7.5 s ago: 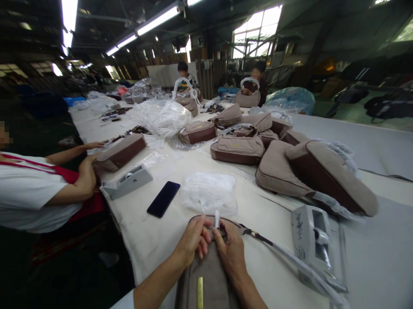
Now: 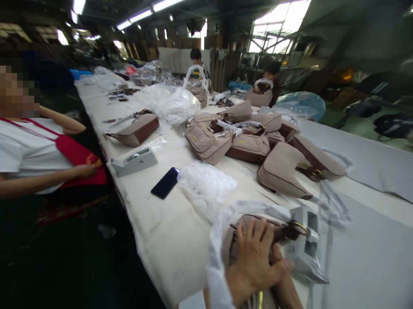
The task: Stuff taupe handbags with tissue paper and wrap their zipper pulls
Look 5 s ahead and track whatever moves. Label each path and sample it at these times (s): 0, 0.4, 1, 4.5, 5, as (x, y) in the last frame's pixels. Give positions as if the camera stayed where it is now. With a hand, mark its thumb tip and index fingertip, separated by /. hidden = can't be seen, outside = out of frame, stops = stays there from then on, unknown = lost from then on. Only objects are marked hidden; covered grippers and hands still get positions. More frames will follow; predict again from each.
left hand: (289, 267)/(273, 226) (218, 209)/(221, 206) (192, 194)/(194, 195) (144, 194)/(144, 195) (179, 210)/(180, 213)

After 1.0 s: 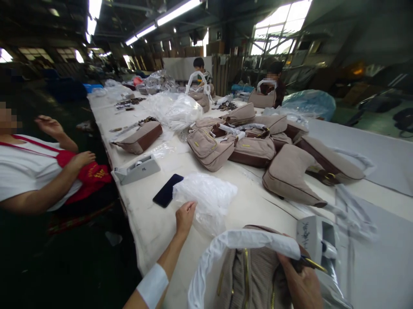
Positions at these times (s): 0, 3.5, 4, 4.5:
taupe handbag with wrapped strap: (255, 276) hidden hidden outside
small white tissue piece: hidden hidden (177, 220) (241, 274)
left hand: (195, 203)/(196, 203) (147, 203)/(147, 203) (180, 220)/(182, 224) (245, 274)/(247, 277)

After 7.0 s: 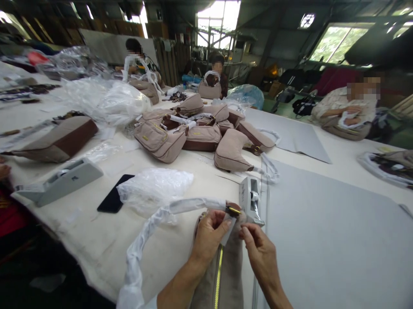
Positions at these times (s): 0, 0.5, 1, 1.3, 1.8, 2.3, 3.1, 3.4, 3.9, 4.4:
taupe handbag with wrapped strap: (221, 270) (220, 270) (219, 265) (220, 260) (221, 255) (224, 254) (227, 250) (228, 250) (225, 253) (225, 253)
small white tissue piece: (228, 230) (228, 225) (229, 219) (230, 219) (224, 214) (222, 212) (225, 211) stops
left hand: (231, 220)/(229, 218) (227, 216)/(226, 219) (228, 214)/(227, 218) (230, 211)/(231, 214) (229, 208)/(228, 209) (228, 212)/(227, 208) (221, 209)/(224, 207) (232, 206)/(230, 211) (226, 212)/(223, 218) (224, 215)/(223, 220)
right hand: (244, 228)/(242, 230) (235, 219)/(233, 222) (241, 214)/(240, 215) (242, 210)/(230, 206) (236, 208)/(232, 208) (239, 210)/(231, 208) (238, 208)/(234, 207) (239, 208)/(234, 207) (276, 212)/(273, 212) (263, 217)/(267, 223)

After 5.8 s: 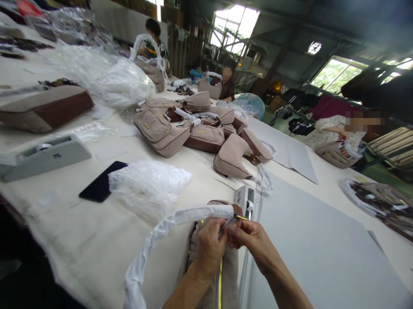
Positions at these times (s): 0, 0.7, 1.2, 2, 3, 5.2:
taupe handbag with wrapped strap: (217, 270) (215, 269) (214, 271) (218, 273) (217, 277) (219, 235)
small white tissue piece: (225, 227) (223, 225) (227, 225) (229, 235) (226, 241) hidden
left hand: (225, 226)/(227, 225) (220, 224)/(225, 225) (223, 227)/(224, 217) (230, 229)/(229, 236) (232, 230)/(229, 230) (163, 201)/(162, 179)
right hand: (230, 225)/(234, 238) (223, 219)/(230, 230) (229, 224)/(235, 237) (233, 232)/(236, 231) (234, 231)/(233, 240) unknown

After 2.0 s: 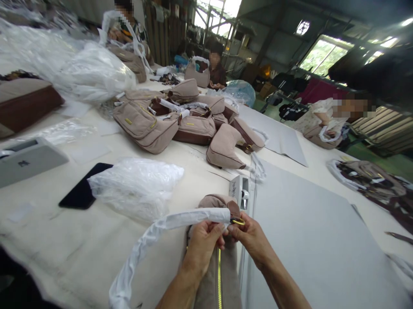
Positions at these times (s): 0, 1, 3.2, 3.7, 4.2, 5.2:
taupe handbag with wrapped strap: (216, 268) (215, 271) (215, 229) (215, 229) (215, 229) (216, 256)
clear plastic bag of tissue pieces: (137, 186) (137, 186) (137, 186) (148, 187) (149, 181) (142, 186)
left hand: (226, 222)/(225, 230) (227, 225)/(225, 224) (156, 200)/(152, 178) (145, 219)/(146, 186) (132, 187)/(142, 176) (203, 216)/(206, 216)
right hand: (228, 226)/(232, 224) (229, 225)/(230, 233) unknown

